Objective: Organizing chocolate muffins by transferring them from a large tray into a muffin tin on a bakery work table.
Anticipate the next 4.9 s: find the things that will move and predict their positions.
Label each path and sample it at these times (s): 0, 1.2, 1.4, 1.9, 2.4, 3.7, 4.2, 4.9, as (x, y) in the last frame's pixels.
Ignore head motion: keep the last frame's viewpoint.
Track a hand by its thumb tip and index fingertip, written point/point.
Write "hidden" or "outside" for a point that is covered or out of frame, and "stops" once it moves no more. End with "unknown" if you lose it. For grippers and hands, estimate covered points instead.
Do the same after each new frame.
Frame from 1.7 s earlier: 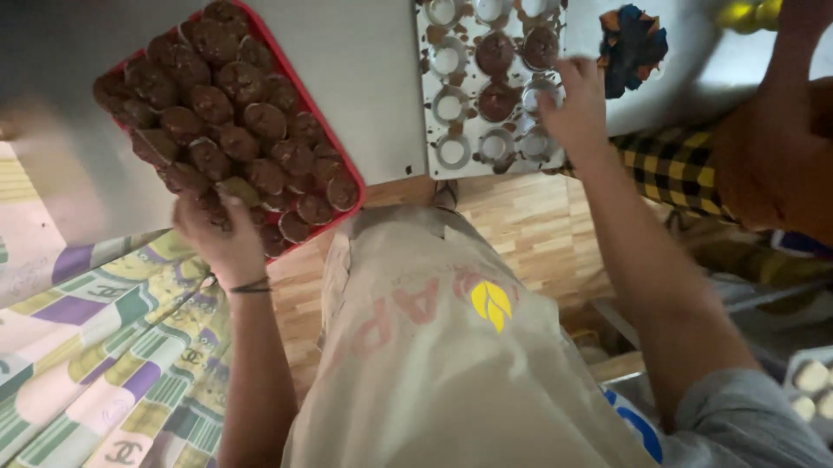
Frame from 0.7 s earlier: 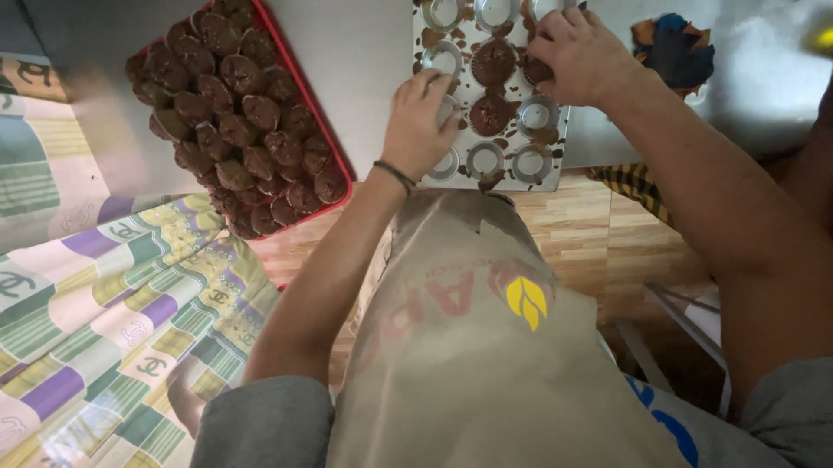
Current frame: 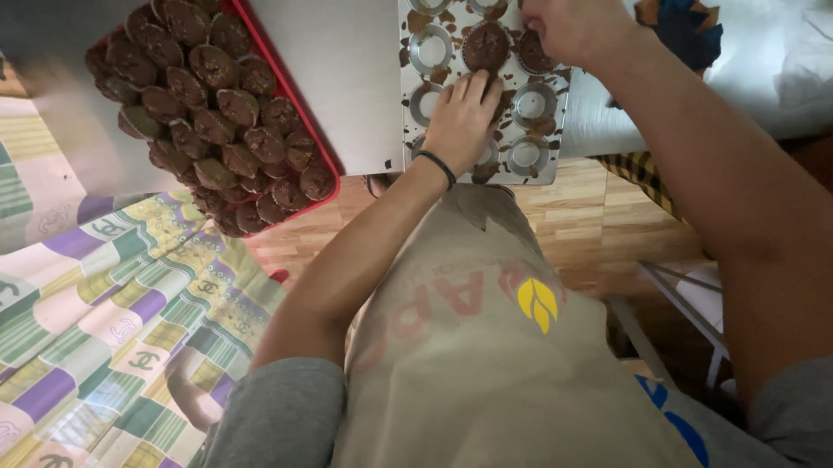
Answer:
chocolate muffin: (534, 51) (555, 50) (542, 44) (539, 53) (458, 95) hidden hidden hidden
chocolate muffin: (489, 99) (483, 100) (483, 100) (433, 134) (327, 227) (216, 249) (272, 178) hidden
left hand: (488, 117)/(499, 81) (491, 119)/(490, 92) (491, 125)/(492, 98) (442, 144)/(445, 118) (311, 217)/(331, 207) (232, 261)/(208, 231) (310, 182)/(271, 157) (305, 210)/(263, 196)
right hand: (548, 25)/(548, 32) (601, 25)/(593, 25) (574, 42)/(570, 32) (525, 74)/(534, 23) (450, 128)/(459, 94) (285, 206)/(261, 175) (441, 270)/(452, 243) (537, 241)/(555, 204)

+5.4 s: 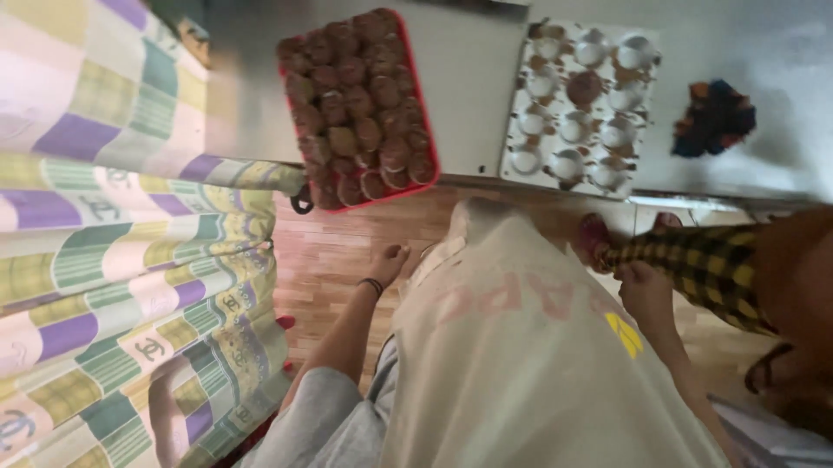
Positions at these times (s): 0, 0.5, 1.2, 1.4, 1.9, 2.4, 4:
left hand: (410, 247)/(402, 244) (329, 272)/(335, 280) (337, 274)/(342, 280) (341, 278)/(345, 284) (355, 265)/(360, 269) (419, 248)/(417, 241) (531, 168)/(526, 165)
right hand: (623, 269)/(621, 266) (587, 322)/(593, 311) (568, 315)/(573, 305) (572, 331)/(574, 323) (579, 369)/(580, 363) (592, 355)/(597, 346) (645, 404)/(657, 386)

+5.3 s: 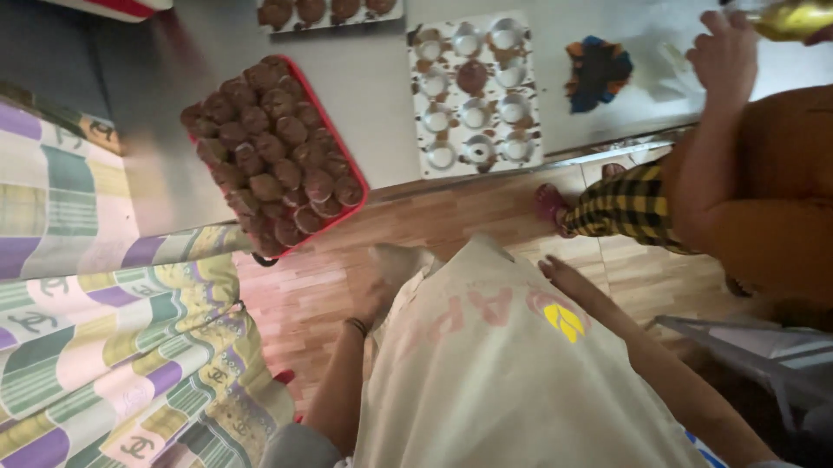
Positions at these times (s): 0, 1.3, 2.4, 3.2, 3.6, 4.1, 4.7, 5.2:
chocolate muffin: (471, 77) (460, 69) (465, 54) (284, 198) (285, 200) hidden hidden hidden
metal muffin tin with muffins: (331, 12) (331, 12) (331, 12) (331, 12) (331, 12) (331, 12) (331, 12) outside
left hand: (393, 281)/(385, 278) (389, 325)/(389, 325) (363, 304)/(359, 303) (267, 307)/(266, 301) (300, 242)/(268, 226) (299, 200)/(282, 183) (276, 160)/(258, 140) (257, 24)/(254, 27)
right hand: (541, 261)/(553, 258) (459, 82)/(449, 53) (457, 67)/(458, 42) (279, 208)/(287, 188) (340, 181)/(337, 165) (410, 153)/(409, 138) (415, 8)/outside (414, 6)/(410, 6)

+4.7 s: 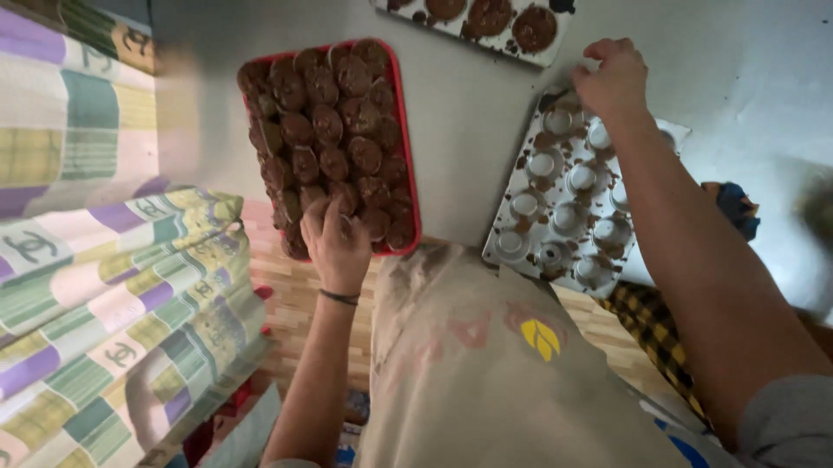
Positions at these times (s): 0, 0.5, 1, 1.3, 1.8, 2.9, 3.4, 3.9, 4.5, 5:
metal muffin tin with muffins: (479, 21) outside (518, 8) (585, 168) (583, 200) stops
chocolate muffin: (534, 27) (534, 27) (560, 79) (553, 256) (513, 249) (521, 237) (518, 236) (521, 242) (517, 236) (486, 248)
chocolate muffin: hidden hidden hidden (646, 226) (596, 277) (598, 270) (598, 269) (596, 277) (613, 286) (622, 296)
chocolate muffin: hidden outside (589, 35) (601, 240) (560, 259) stops
chocolate muffin: (489, 14) (489, 14) (516, 52) (541, 210) (534, 205) stops
chocolate muffin: (445, 7) (445, 7) (471, 25) (528, 163) (551, 167) stops
chocolate muffin: hidden outside (425, 0) (512, 111) (567, 128) stops
left hand: (352, 220)/(341, 195) (380, 0)/outside (397, 2)/outside (500, 85)/(513, 92) (507, 167)/(513, 134) (525, 254)/(531, 225) (521, 247)/(528, 221) (529, 263)/(528, 236) (514, 251)/(530, 235) (484, 261)/(493, 236)
right hand: (576, 70)/(584, 57) (574, 58)/(568, 50) (585, 103)/(587, 108) (557, 283)/(557, 287) (556, 314)/(559, 306) (591, 282)/(614, 261) (587, 282)/(609, 261) (584, 291)/(606, 273) (597, 301)/(617, 271) (601, 298)/(624, 282)

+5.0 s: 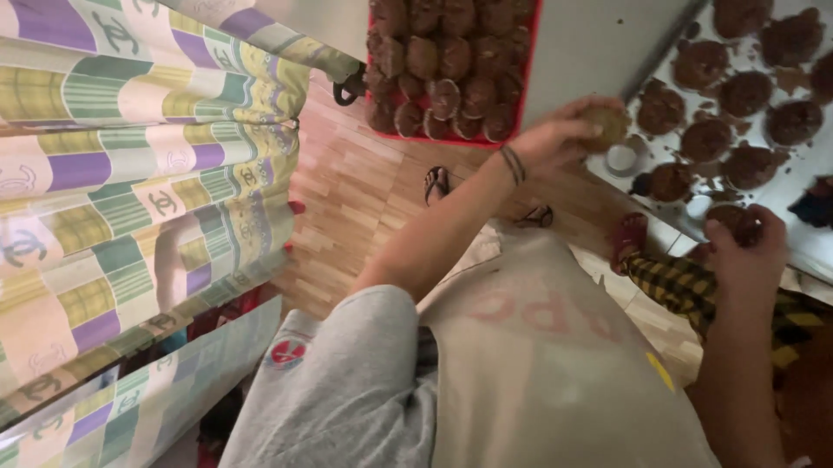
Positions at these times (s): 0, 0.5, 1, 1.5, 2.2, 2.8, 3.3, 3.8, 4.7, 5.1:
chocolate muffin: (603, 126) (373, 120) (393, 83) hidden hidden hidden hidden hidden hidden hidden
chocolate muffin: (734, 226) (422, 104) (410, 79) hidden hidden hidden hidden hidden hidden hidden
chocolate muffin: (669, 181) (669, 181) (669, 181) (669, 181) (662, 171) (665, 172) (693, 183) (700, 184) outside hidden
chocolate muffin: (660, 110) (660, 110) (660, 110) (660, 110) (660, 110) (666, 97) (668, 112) (632, 63) outside hidden
left hand: (600, 135)/(619, 109) (377, 142)/(371, 88) (398, 101)/(383, 60) (400, 99)/(383, 66) (611, 138)/(620, 102) (656, 117)/(676, 109) (646, 126)/(671, 111) (627, 36)/(642, 47) outside outside
right hand: (711, 222)/(745, 208) (411, 123)/(420, 77) (398, 96)/(398, 54) (508, 179)/(531, 149) (641, 187)/(683, 154) (650, 185)/(679, 166) (680, 188)/(706, 165) (681, 192)/(727, 162) outside outside

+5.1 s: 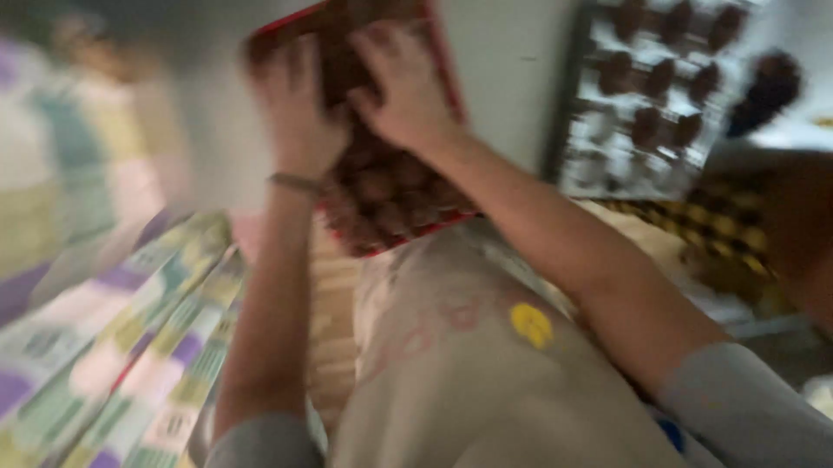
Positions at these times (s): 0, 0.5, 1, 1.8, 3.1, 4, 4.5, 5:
chocolate muffin: (616, 73) (615, 67) (618, 62) (385, 49) hidden hidden hidden hidden
chocolate muffin: (627, 18) (627, 18) (627, 18) (627, 18) (632, 22) (633, 50) (575, 179) (566, 190)
left hand: (344, 104)/(316, 42) (371, 137)/(336, 86) (375, 108)/(352, 53) (363, 84)/(365, 29) (616, 37)/(636, 17) (614, 53)/(614, 16) (571, 186)/(561, 150) (560, 196)/(548, 159)
right hand: (363, 92)/(360, 37) (602, 86)/(633, 43) (599, 80)/(635, 30) (380, 65)/(378, 9) (731, 99)/(754, 71) (656, 49)/(689, 9) (687, 53)/(706, 26) (707, 20)/(708, 22)

